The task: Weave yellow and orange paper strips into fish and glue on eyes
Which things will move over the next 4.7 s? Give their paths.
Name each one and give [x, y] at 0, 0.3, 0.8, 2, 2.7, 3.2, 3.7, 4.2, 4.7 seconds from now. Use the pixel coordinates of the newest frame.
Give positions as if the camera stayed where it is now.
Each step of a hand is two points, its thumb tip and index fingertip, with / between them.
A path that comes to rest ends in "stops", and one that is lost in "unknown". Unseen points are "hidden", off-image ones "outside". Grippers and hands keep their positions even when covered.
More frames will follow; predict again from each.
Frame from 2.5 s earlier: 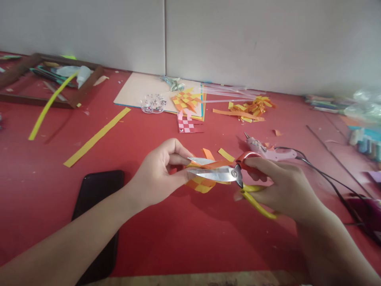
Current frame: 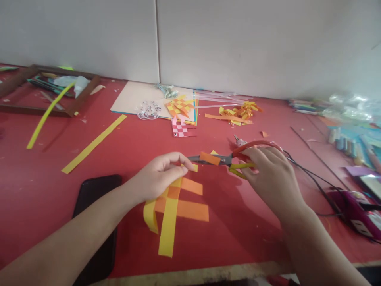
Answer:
red and yellow handled scissors: [225, 160] [223, 158] [210, 164] [217, 158] [256, 140] [283, 137] [236, 154] [241, 158] [233, 157]
woven yellow and orange paper fish: [169, 195] [172, 204] [174, 207] [175, 195] [174, 191] [176, 186] [178, 181] [185, 172] [182, 205]
short orange paper offcut: [210, 159] [209, 154] [195, 160] hidden [203, 160] [203, 160] hidden hidden hidden
left hand: [188, 169]/[190, 173] [199, 177]/[198, 178] [200, 183]/[205, 159] [193, 165]/[198, 161] [191, 163]/[195, 159] unknown
right hand: [241, 162]/[237, 155] [246, 160]/[237, 153] [234, 165]/[226, 163] [225, 170]/[227, 161] [240, 155]/[260, 147] [258, 151]/[260, 150] [219, 175]/[223, 179] [233, 173]/[226, 172] [206, 183]/[212, 184]

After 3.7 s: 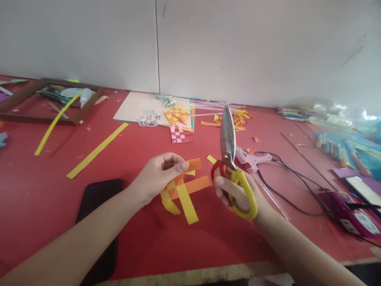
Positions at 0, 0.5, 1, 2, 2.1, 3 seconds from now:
red and yellow handled scissors: [229, 157] [233, 161] [226, 160] [236, 152] [232, 156] [235, 157]
woven yellow and orange paper fish: [177, 184] [183, 175] [181, 207] [192, 160] [191, 160] [198, 157]
left hand: [190, 164]/[183, 167] [184, 159]/[181, 151] [201, 195]/[199, 169] [181, 156]/[173, 149] [178, 150]/[168, 144] [192, 165]/[194, 172]
right hand: [214, 176]/[219, 181] [226, 175]/[221, 174] [203, 185]/[209, 186] [208, 176]/[219, 175] [204, 180]/[214, 178] [208, 176]/[215, 178]

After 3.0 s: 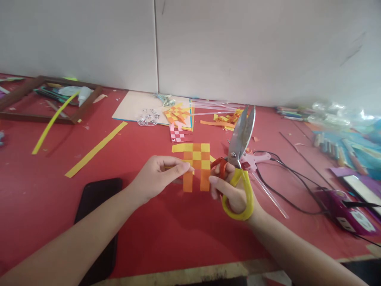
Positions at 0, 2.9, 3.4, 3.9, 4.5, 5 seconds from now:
red and yellow handled scissors: [235, 156] [212, 181] stops
woven yellow and orange paper fish: [197, 156] [171, 127] [173, 129] stops
left hand: [191, 164]/[194, 171] [184, 165]/[178, 131] [186, 167]/[179, 132] stops
right hand: [207, 175]/[214, 177] [214, 201]/[225, 199] unknown

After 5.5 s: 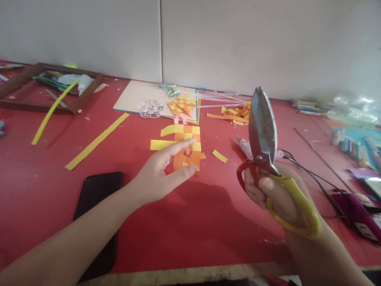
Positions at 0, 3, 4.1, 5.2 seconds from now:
red and yellow handled scissors: [263, 159] hidden [220, 179] [220, 180]
woven yellow and orange paper fish: [187, 139] [187, 129] [190, 130] [191, 131]
left hand: [193, 167]/[195, 141] [198, 162]/[158, 112] [198, 163]/[162, 115] [195, 165]/[162, 114]

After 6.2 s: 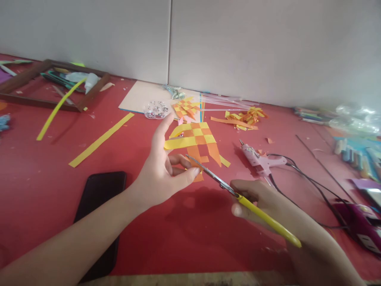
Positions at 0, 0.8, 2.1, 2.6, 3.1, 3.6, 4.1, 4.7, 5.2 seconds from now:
red and yellow handled scissors: [224, 185] [258, 159] [253, 151] [276, 150] [268, 155] [260, 156] [259, 151] [278, 147] [303, 147]
woven yellow and orange paper fish: [198, 134] [194, 160] [199, 152] [223, 147] [221, 159] [198, 158] [217, 179] [228, 166] [240, 162]
left hand: [200, 169]/[171, 116] [191, 162]/[194, 149] [192, 150]/[189, 148] [203, 181]/[214, 153] [206, 171]/[211, 161] [182, 133]/[184, 146] [201, 153]/[198, 163] [201, 166]/[195, 161] [194, 155]/[191, 158]
right hand: [226, 208]/[245, 207] [246, 171]/[255, 189] [236, 165]/[241, 182] [248, 173]/[246, 175] [228, 174]/[239, 178] [246, 173]/[238, 180] [224, 176]/[235, 170] [234, 164]/[250, 165] [251, 159]/[260, 160]

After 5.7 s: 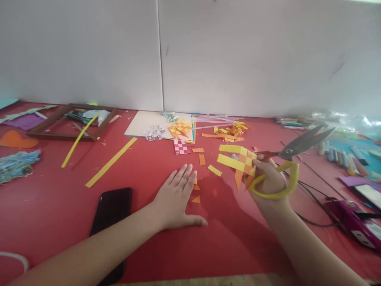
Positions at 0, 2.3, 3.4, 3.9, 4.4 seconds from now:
red and yellow handled scissors: [288, 152] hidden [238, 156] [236, 157] hidden
woven yellow and orange paper fish: [245, 161] hidden [213, 189] [199, 177] [170, 153]
left hand: [211, 224]/[197, 173] [225, 157]/[219, 146] [197, 188]/[194, 186] [197, 194]/[192, 186] [178, 163]/[170, 156]

